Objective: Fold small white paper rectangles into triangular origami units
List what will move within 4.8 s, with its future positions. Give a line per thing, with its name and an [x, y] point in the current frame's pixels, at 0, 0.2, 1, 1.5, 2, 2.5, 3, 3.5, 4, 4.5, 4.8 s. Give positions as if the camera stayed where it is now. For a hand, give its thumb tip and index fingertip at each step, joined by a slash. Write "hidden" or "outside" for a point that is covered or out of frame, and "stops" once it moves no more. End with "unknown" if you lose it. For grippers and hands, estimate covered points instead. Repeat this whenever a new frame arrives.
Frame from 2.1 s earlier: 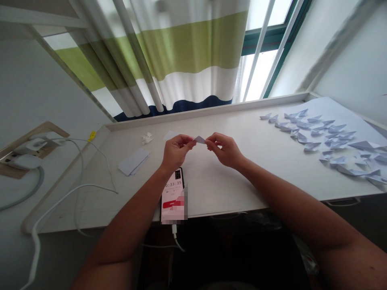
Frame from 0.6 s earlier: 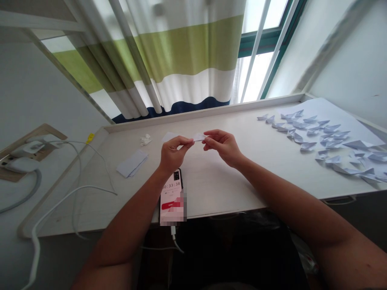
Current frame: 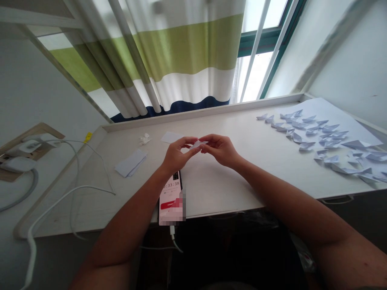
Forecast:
left hand: [202, 149]/[199, 141] [201, 148]/[198, 140] [204, 152]/[202, 142] [198, 145]/[198, 141] [203, 149]/[194, 141] [205, 153]/[199, 143] [204, 153]/[199, 145] [201, 146]/[198, 146] [198, 145]/[196, 139] [201, 149]/[198, 143] [203, 152]/[198, 149]
right hand: [198, 147]/[198, 142] [198, 146]/[198, 143] [202, 149]/[199, 141] [199, 148]/[196, 146] [197, 145]/[203, 141] [198, 145]/[201, 149] [202, 138]/[201, 146] [197, 146]/[199, 149] [198, 151]/[197, 146] [200, 148]/[199, 144] [196, 148]/[200, 150]

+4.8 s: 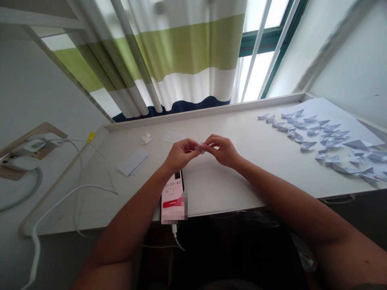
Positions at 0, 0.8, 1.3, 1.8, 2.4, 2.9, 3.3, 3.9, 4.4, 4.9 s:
left hand: [206, 152]/[200, 148] [203, 146]/[199, 145] [204, 145]/[200, 148] [200, 149]/[200, 143] [203, 147]/[197, 145] [202, 144]/[201, 147] [199, 139]/[199, 148] [204, 146]/[202, 151] [206, 151]/[204, 145] [204, 147]/[201, 139]
right hand: [199, 148]/[202, 149] [199, 146]/[201, 148] [200, 146]/[200, 147] [204, 140]/[204, 139] [204, 141]/[202, 138] [203, 142]/[202, 141] [202, 142]/[203, 141] stops

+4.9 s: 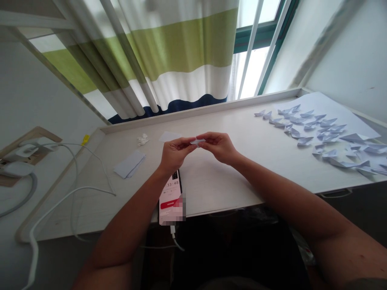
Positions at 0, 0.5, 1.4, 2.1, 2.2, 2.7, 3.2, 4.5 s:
left hand: [200, 146]/[196, 138] [199, 146]/[198, 140] [197, 145]/[197, 143] [195, 146]/[198, 139] [195, 145]/[198, 139] [192, 142]/[192, 141] [198, 143]/[197, 145] [197, 141]/[197, 146]

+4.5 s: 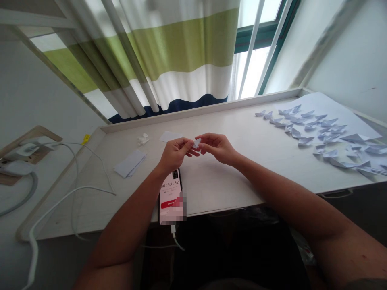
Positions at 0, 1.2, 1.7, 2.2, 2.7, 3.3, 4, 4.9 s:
left hand: [198, 141]/[198, 146] [202, 149]/[200, 143] [202, 149]/[201, 142] [202, 150]/[200, 141] [202, 150]/[199, 142] [201, 148]/[197, 142] [201, 146]/[196, 140] [199, 145]/[191, 134]

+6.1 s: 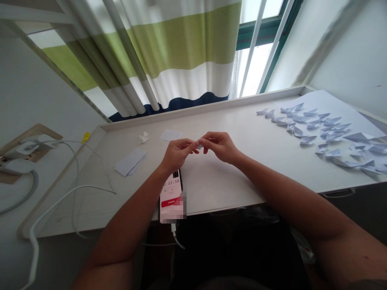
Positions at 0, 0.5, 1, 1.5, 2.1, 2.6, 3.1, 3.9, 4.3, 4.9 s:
left hand: [202, 143]/[201, 147] [201, 142]/[202, 145] [197, 139]/[195, 142] [199, 145]/[195, 143] [201, 148]/[194, 145] [200, 148]/[193, 147] [201, 148]/[193, 150] [199, 146]/[194, 145] [199, 146]/[194, 145] [199, 144]/[197, 143]
right hand: [198, 141]/[199, 146] [199, 139]/[200, 143] [199, 138]/[202, 141] [203, 133]/[206, 136] [202, 135]/[204, 138] [200, 144]/[193, 145] [198, 148]/[195, 149] [199, 146]/[191, 143] [199, 146]/[192, 143] [197, 145]/[196, 141]

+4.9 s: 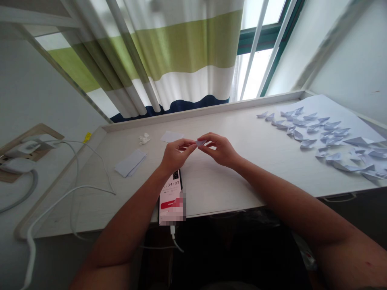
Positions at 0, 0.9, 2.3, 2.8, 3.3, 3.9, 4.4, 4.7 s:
small folded white paper: [201, 143] [198, 141] [198, 148] [198, 146] [196, 142] [195, 143] [197, 143] [207, 134]
left hand: [200, 146]/[198, 144] [199, 147]/[197, 141] [201, 151]/[200, 149] [199, 151]/[199, 146] [196, 147]/[195, 144] [197, 148]/[196, 141] [194, 143]/[192, 142] [207, 133]/[202, 134]
right hand: [197, 146]/[196, 143] [197, 147]/[196, 139] [197, 153]/[195, 150] [197, 152]/[197, 148] [200, 143]/[201, 140] [201, 146]/[202, 145] [202, 145]/[201, 145] [213, 137]/[210, 139]

